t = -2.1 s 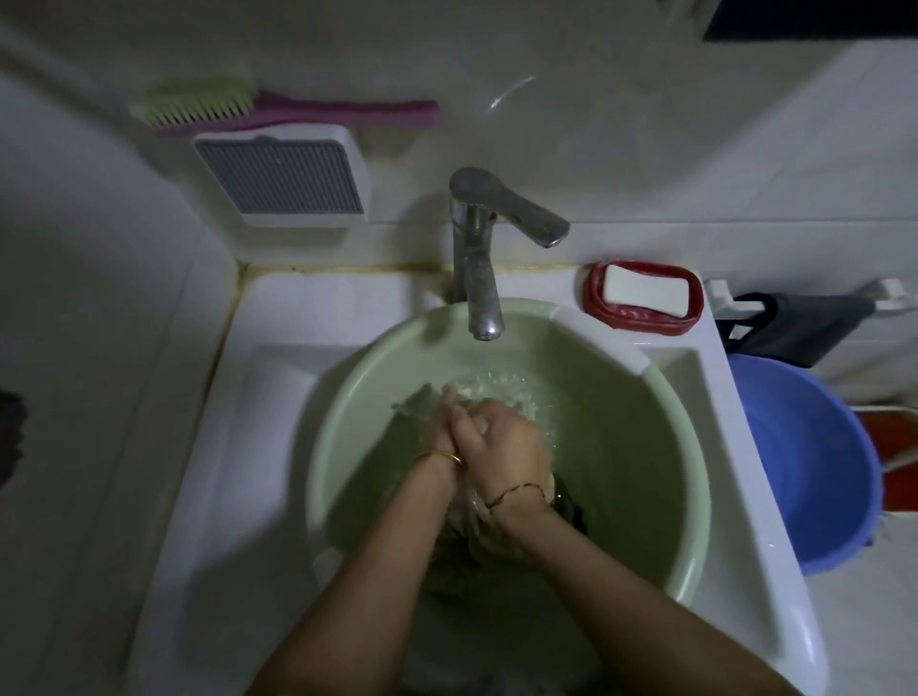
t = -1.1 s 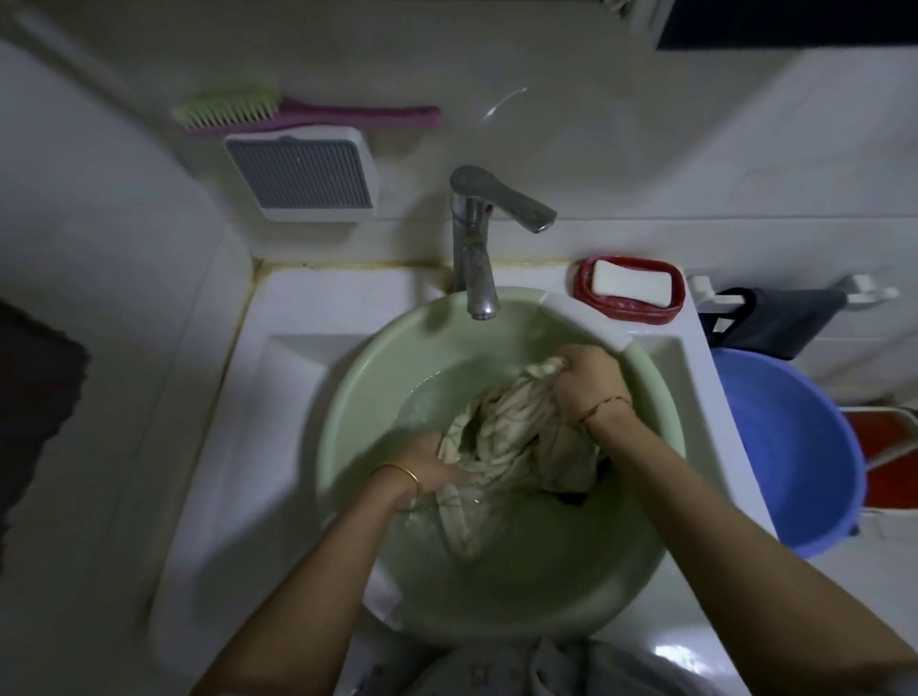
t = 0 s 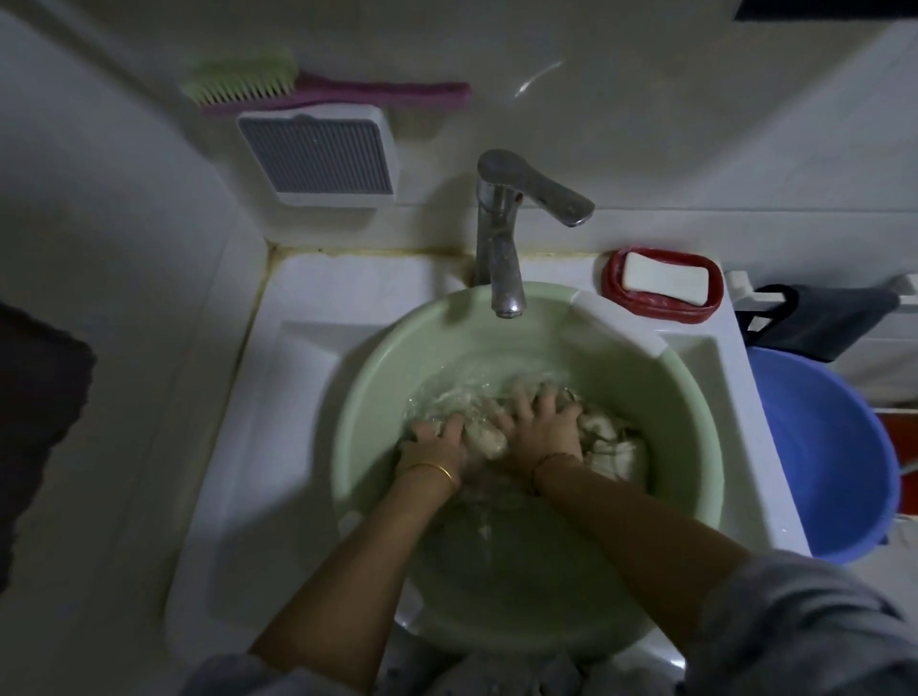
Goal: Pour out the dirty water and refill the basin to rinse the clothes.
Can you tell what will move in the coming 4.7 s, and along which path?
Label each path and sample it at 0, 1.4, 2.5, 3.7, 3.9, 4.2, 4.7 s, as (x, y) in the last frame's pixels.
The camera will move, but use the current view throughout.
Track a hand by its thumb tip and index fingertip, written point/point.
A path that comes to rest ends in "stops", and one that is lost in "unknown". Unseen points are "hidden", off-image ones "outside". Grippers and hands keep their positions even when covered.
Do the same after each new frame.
cream patterned shirt with dark green collar: (505, 442) (501, 451) (503, 479) (506, 496) (503, 468) (499, 471) (512, 459)
left hand: (463, 463)/(458, 415) (466, 444)/(459, 424) (472, 452)/(458, 421) (477, 446)/(465, 419) (469, 433)/(459, 404) (438, 364)/(481, 379) (479, 402)/(462, 390)
right hand: (492, 448)/(488, 394) (521, 419)/(509, 378) (490, 434)/(490, 396) (488, 452)/(492, 403) (521, 426)/(515, 384) (455, 419)/(495, 441) (505, 398)/(525, 371)

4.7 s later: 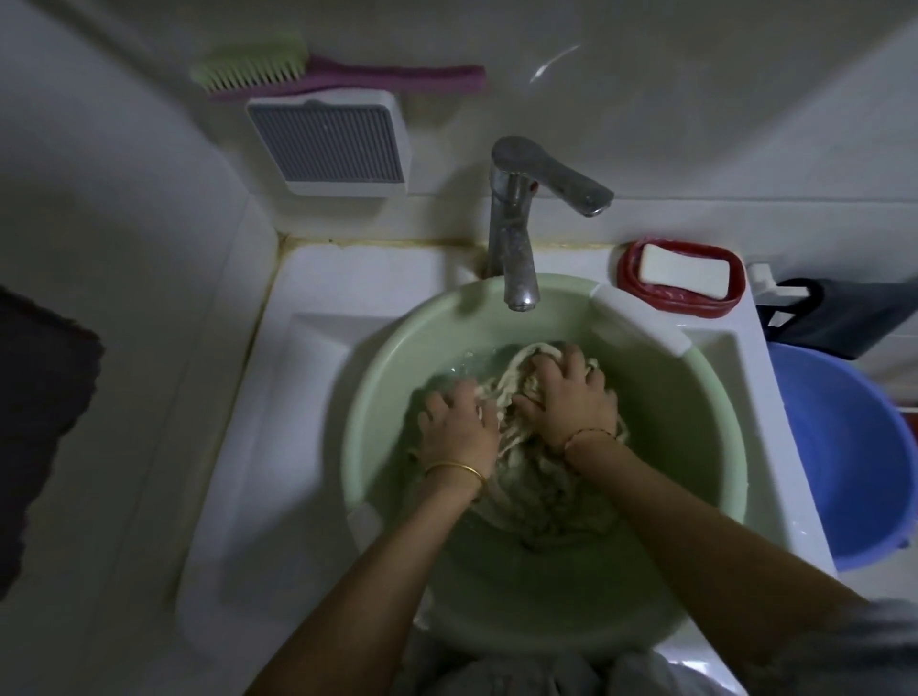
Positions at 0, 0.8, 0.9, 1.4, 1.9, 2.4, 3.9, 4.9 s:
cream patterned shirt with dark green collar: (522, 453) (520, 475) (523, 484) (537, 456) (516, 468) (533, 428) (530, 414) (588, 442)
left hand: (490, 396)/(472, 383) (480, 390)/(516, 405) (490, 413)/(510, 418) (525, 419)/(515, 349) (512, 440)/(488, 397) (539, 504)/(503, 439) (462, 478)/(478, 429) (468, 349)/(465, 364)
right hand: (516, 392)/(537, 365) (468, 397)/(487, 410) (478, 390)/(494, 403) (557, 405)/(554, 358) (542, 430)/(541, 398) (591, 397)/(580, 377) (504, 450)/(502, 429) (701, 273)/(695, 313)

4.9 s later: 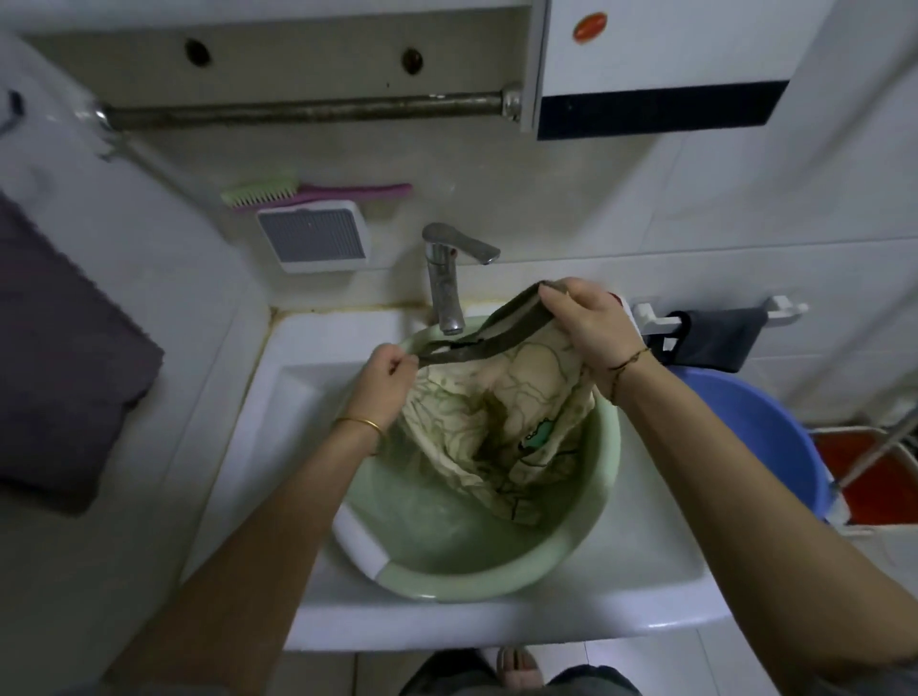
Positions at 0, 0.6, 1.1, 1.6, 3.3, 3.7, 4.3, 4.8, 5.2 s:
cream patterned shirt with dark green collar: (498, 409) (454, 373) (402, 170) (459, 408) hidden hidden (463, 459) (453, 432) (457, 387)
left hand: (414, 361)/(410, 367) (359, 278)/(348, 251) outside (420, 333)/(410, 324) unknown
right hand: (539, 283)/(537, 305) (508, 214)/(512, 209) outside (498, 306)/(496, 311) unknown

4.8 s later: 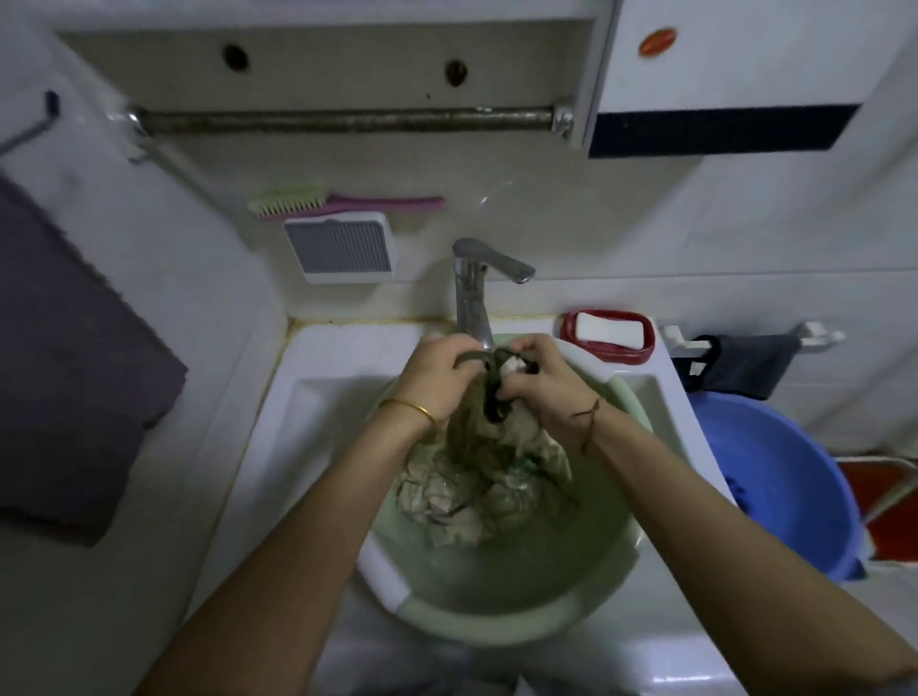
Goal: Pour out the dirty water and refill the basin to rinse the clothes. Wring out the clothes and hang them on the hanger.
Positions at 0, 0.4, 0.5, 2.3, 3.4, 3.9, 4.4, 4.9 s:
cream patterned shirt with dark green collar: (482, 459) (496, 415) (497, 397) (499, 419) (513, 383) (514, 387) (534, 413) (547, 466)
left hand: (475, 365)/(483, 357) (473, 425)/(436, 337) (502, 495)/(449, 374) (477, 453)/(507, 394) (479, 367)/(532, 416) (496, 381)/(525, 410) (514, 438)/(467, 332) (482, 422)/(498, 404)
right hand: (494, 388)/(501, 355) (491, 306)/(495, 309) (489, 269)/(481, 272) (521, 361)/(463, 384) (494, 390)/(511, 379) (477, 390)/(491, 378) (517, 362)/(522, 397) (498, 422)/(477, 431)

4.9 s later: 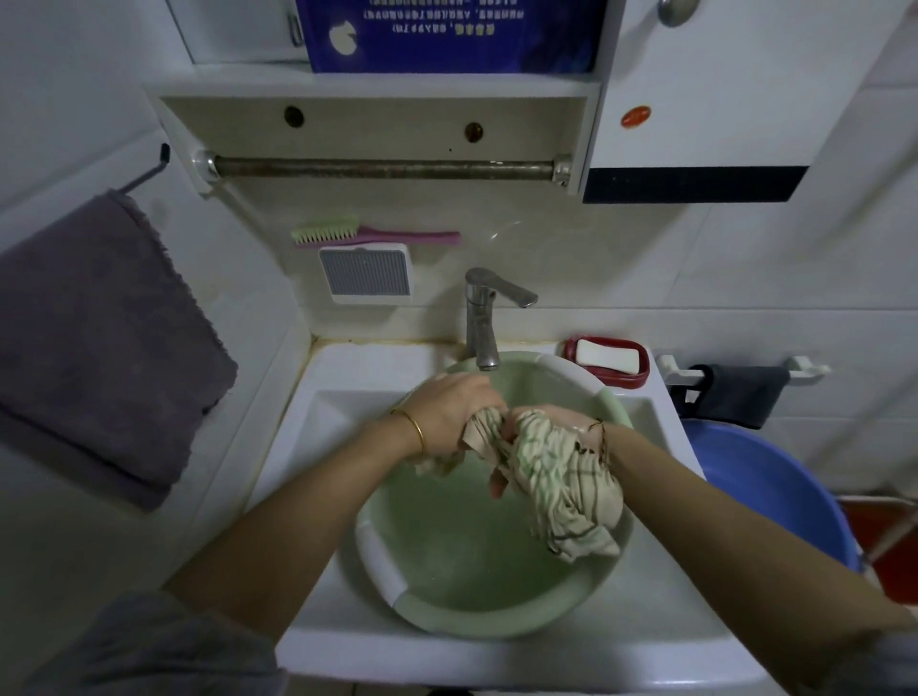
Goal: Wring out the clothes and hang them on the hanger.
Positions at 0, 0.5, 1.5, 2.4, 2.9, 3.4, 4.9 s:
cream patterned shirt with dark green collar: (545, 471) (497, 417) (504, 416) (478, 397) (487, 390) (498, 383) (473, 389)
left hand: (486, 430)/(502, 414) (460, 367)/(454, 359) (494, 448)/(499, 440) (461, 337)/(512, 364) unknown
right hand: (501, 428)/(482, 438) (515, 398)/(486, 480) (529, 351)/(536, 355) (493, 340)/(509, 349) (438, 423)/(448, 426) (538, 333)/(547, 319) (442, 412)/(437, 423)

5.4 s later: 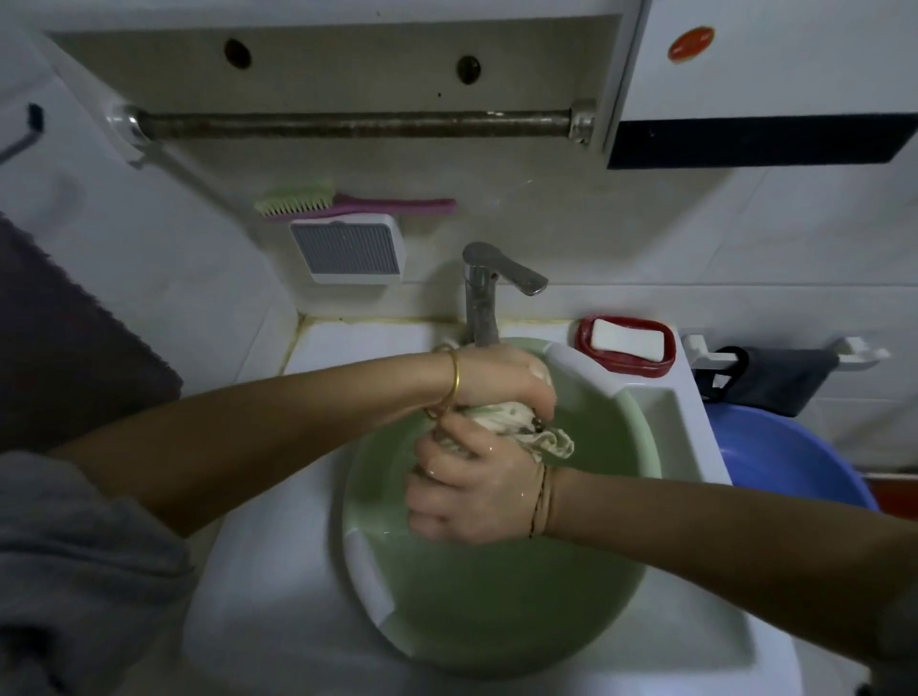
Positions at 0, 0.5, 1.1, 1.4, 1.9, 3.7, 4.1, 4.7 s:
cream patterned shirt with dark green collar: (482, 413) (501, 410) (490, 393) (512, 420) (490, 414) (502, 396) (498, 386) (494, 375)

